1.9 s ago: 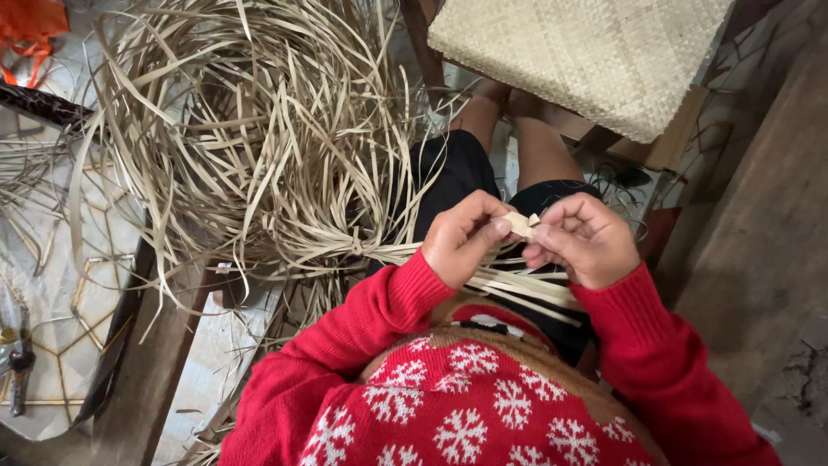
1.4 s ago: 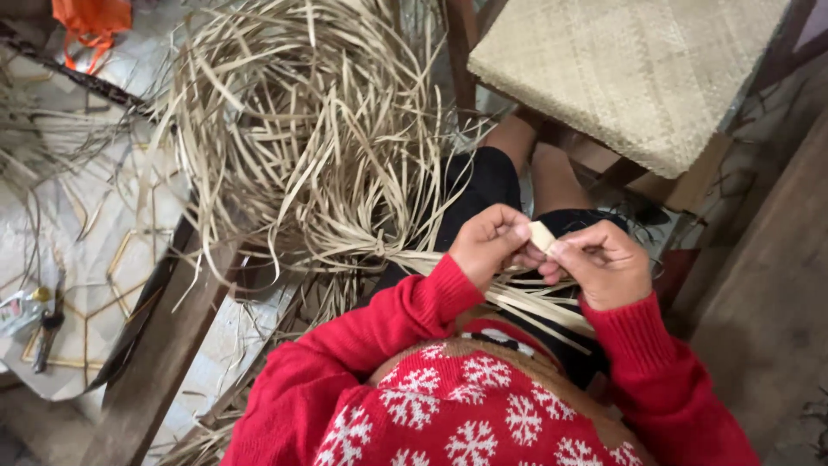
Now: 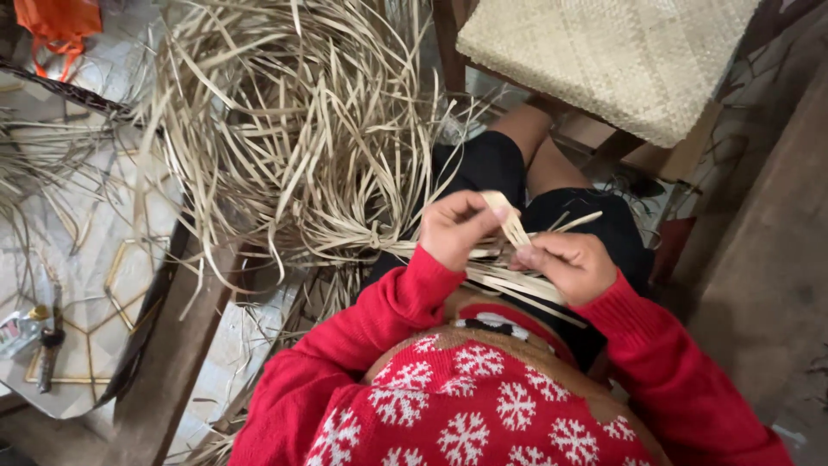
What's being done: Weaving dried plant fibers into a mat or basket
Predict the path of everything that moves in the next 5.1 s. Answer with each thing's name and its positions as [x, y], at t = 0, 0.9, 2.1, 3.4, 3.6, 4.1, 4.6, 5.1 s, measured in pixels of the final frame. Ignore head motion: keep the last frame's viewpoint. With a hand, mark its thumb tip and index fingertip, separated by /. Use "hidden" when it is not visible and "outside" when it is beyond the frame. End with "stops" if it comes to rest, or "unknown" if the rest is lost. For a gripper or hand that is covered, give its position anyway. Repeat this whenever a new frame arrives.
split dried leaf strip: [510, 224] [464, 175] [452, 159] [449, 157] [448, 157] [455, 168] [462, 164] [467, 142]
left hand: [504, 213]/[495, 212] [456, 164]/[452, 160] [434, 157]/[442, 162] [438, 152]/[438, 161] [435, 156]/[439, 164] [446, 170]/[453, 164] [435, 158]/[441, 156] [447, 165]/[449, 159]
right hand: [517, 251]/[516, 263] [480, 191]/[487, 187] [454, 184]/[455, 180] [446, 176]/[444, 175] [445, 179]/[445, 175] [462, 173]/[462, 175] [484, 183]/[489, 169] [462, 178]/[464, 168]

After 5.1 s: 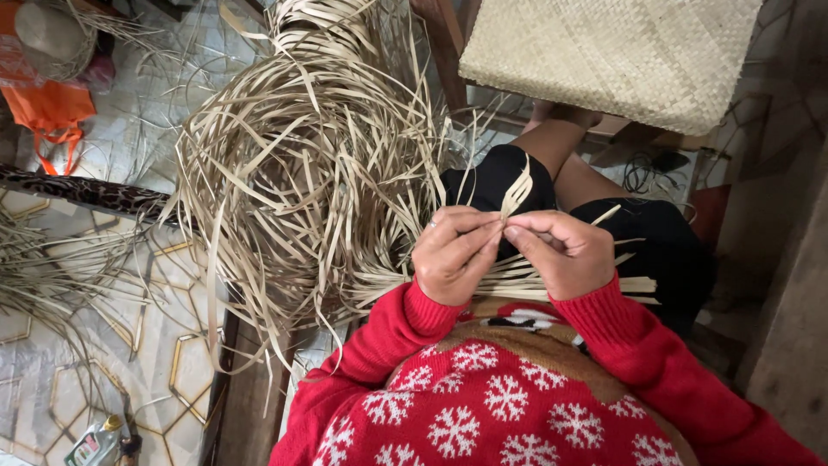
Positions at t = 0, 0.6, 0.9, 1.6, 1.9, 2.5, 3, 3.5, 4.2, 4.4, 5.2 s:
split dried leaf strip: [514, 198] [518, 198] [521, 202] [510, 207] [512, 195] [516, 213] [508, 220] [492, 211] [476, 197] [467, 197] [414, 193]
left hand: [501, 230]/[504, 226] [501, 234]/[506, 231] [503, 233]/[506, 229] [489, 224]/[488, 218] [496, 226]/[497, 220] [496, 230]/[497, 228] [490, 227]/[491, 225] [445, 208]/[441, 208] [461, 197]/[436, 165] [480, 199]/[481, 193] [409, 178]/[416, 178]
right hand: [510, 229]/[511, 219] [510, 228]/[511, 220] [516, 228]/[514, 221] [518, 223]/[518, 219] [506, 227]/[506, 218] [533, 211]/[529, 218] [527, 210]/[526, 210] [587, 183]/[592, 170] [502, 203]/[492, 201] [497, 205]/[490, 199] [505, 256]/[508, 257]

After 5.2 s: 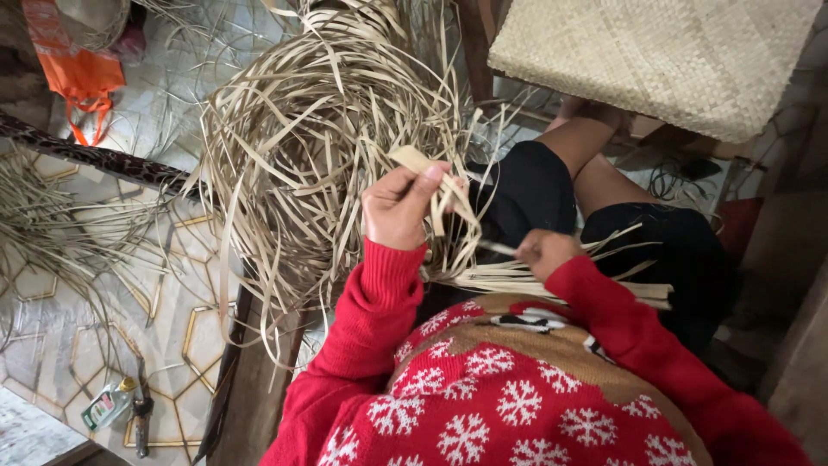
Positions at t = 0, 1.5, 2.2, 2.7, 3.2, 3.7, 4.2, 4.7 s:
split dried leaf strip: [440, 181] [495, 209] [469, 192] [471, 191] [437, 201] [392, 210] [490, 181] [515, 191]
left hand: [436, 165]/[442, 166] [490, 198]/[486, 197] [457, 171]/[453, 167] [454, 174]/[458, 173] [432, 174]/[444, 178] [372, 186]/[388, 188] [459, 250]/[434, 204] [479, 252]/[474, 246]
right hand: [523, 253]/[526, 255] [536, 244]/[538, 240] [538, 255]/[539, 258] [508, 229]/[511, 225] [492, 243]/[491, 244] [526, 257]/[524, 250] [479, 257]/[485, 252] [654, 185]/[663, 195]

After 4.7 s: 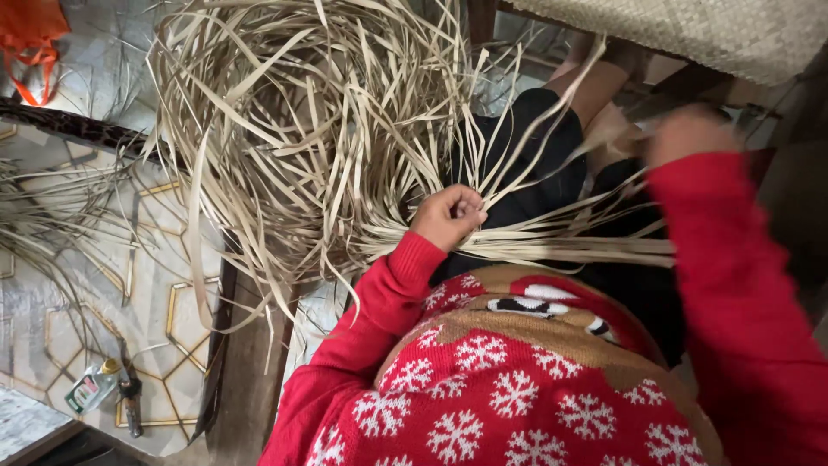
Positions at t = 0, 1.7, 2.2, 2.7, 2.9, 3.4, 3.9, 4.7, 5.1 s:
split dried leaf strip: [524, 149] [472, 157] [491, 145] [492, 132] [485, 125] [532, 145] [548, 154] [509, 152] [547, 140]
left hand: [483, 218]/[478, 211] [462, 237]/[463, 232] [474, 241]/[472, 235] [460, 219]/[460, 221] [463, 223]/[463, 219] [457, 231]/[458, 228] [472, 237]/[472, 240] [472, 213]/[457, 187] [513, 219]/[516, 215]
right hand: [674, 138]/[682, 149] [480, 202]/[482, 207] [471, 239]/[467, 244] [718, 153]/[731, 135] [601, 182]/[598, 167] [558, 119]/[559, 115] [715, 60]/[686, 59] [791, 98]/[801, 98] [650, 190]/[654, 182]

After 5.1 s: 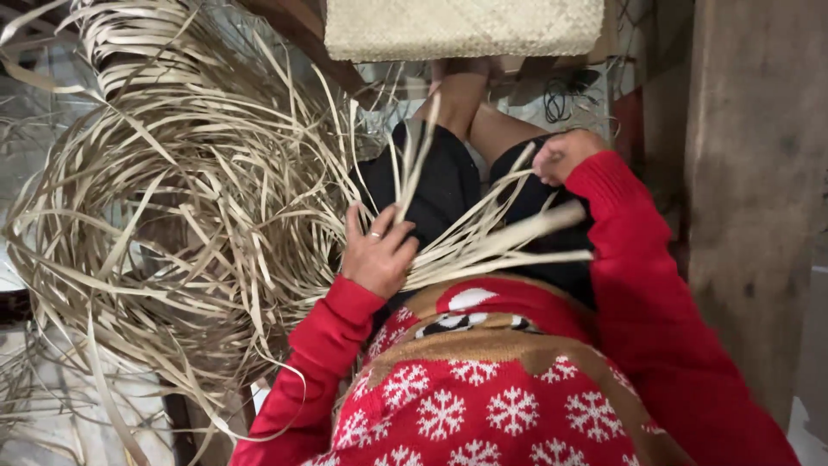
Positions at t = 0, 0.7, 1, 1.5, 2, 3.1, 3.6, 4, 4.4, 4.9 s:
split dried leaf strip: [498, 192] [505, 186] [511, 183] [477, 204] [449, 230] [450, 249] [446, 247] [450, 253] [443, 246] [441, 245]
left hand: [415, 248]/[417, 243] [476, 178]/[488, 163] [508, 191]/[507, 173] [469, 201]/[472, 200] [450, 220]/[460, 223] [452, 246]/[450, 244] [445, 237]/[446, 238] [450, 247]/[448, 246] [438, 240]/[440, 241] [438, 233]/[439, 235]
right hand: [538, 169]/[539, 161] [523, 175]/[525, 173] [520, 178]/[522, 168] [490, 205]/[488, 217] [459, 229]/[456, 231] [454, 247]/[453, 252] [453, 244]/[453, 248] [449, 246]/[455, 256] [456, 244]/[452, 248] [447, 239]/[446, 236]

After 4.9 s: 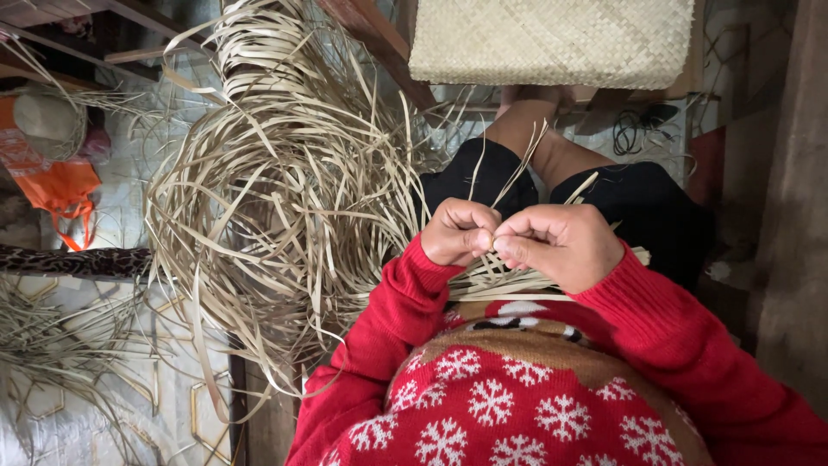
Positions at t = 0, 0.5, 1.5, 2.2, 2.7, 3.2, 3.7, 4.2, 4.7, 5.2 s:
split dried leaf strip: [493, 251] [490, 251] [493, 251] [498, 226] [496, 233] [502, 218] [492, 227] [484, 224] [468, 202] [394, 190]
left hand: [490, 241]/[491, 243] [490, 242]/[490, 245] [491, 242]/[491, 245] [496, 225]/[497, 220] [487, 233]/[495, 244] [454, 220]/[460, 228] [464, 217]/[473, 222] [473, 218]/[481, 216] [463, 187]/[467, 181] [351, 147]/[377, 145]
right hand: [499, 247]/[498, 244] [494, 249]/[495, 248] [496, 251]/[495, 249] [506, 227]/[504, 227] [504, 231]/[501, 241] [515, 215]/[515, 223] [507, 226]/[507, 231] [495, 222]/[492, 230] [477, 201]/[473, 213] [432, 215]/[428, 234]

